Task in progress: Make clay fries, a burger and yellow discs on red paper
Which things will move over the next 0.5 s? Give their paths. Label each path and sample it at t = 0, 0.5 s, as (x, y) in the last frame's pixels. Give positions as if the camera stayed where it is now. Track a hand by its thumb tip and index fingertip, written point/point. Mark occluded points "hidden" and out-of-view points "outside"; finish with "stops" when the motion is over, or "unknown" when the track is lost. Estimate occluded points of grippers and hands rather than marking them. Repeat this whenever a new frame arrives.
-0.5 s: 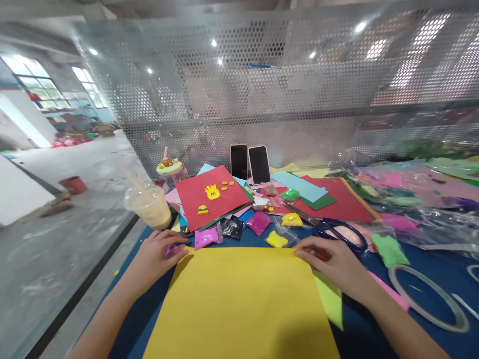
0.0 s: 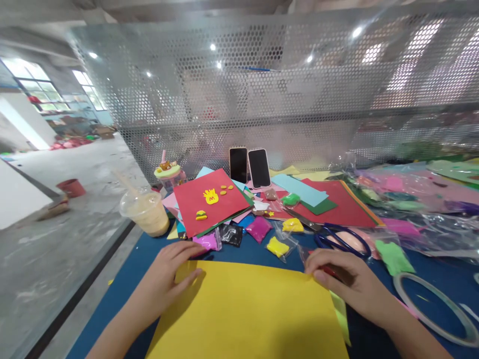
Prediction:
large yellow paper sheet: (249, 317) (261, 314)
left hand: (199, 269)/(204, 250) (204, 280)/(176, 298)
right hand: (310, 270)/(307, 280) (311, 248)/(308, 253)

